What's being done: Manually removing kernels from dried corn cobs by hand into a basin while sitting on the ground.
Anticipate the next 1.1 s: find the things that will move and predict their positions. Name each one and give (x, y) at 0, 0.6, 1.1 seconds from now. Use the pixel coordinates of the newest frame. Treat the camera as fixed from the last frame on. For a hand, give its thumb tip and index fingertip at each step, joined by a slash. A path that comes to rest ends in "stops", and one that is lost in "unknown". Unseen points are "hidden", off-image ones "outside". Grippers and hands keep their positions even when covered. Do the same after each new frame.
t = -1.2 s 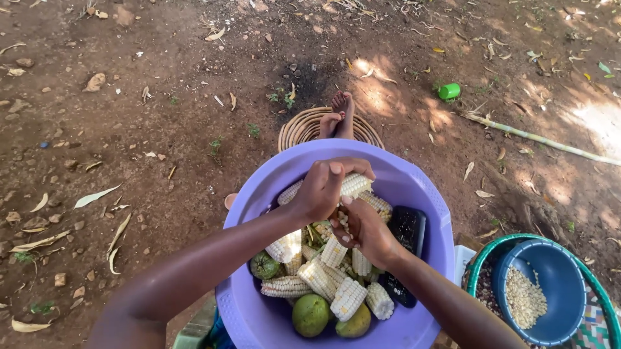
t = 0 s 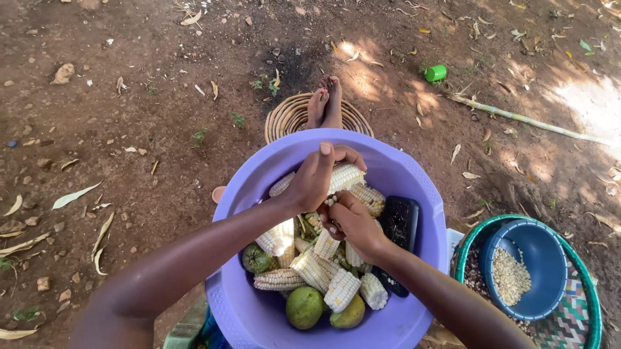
left hand: (323, 148)/(364, 166) (328, 157)/(365, 168) (329, 163)/(366, 173)
right hand: (334, 215)/(328, 207) (331, 202)/(321, 212) (326, 217)/(323, 211)

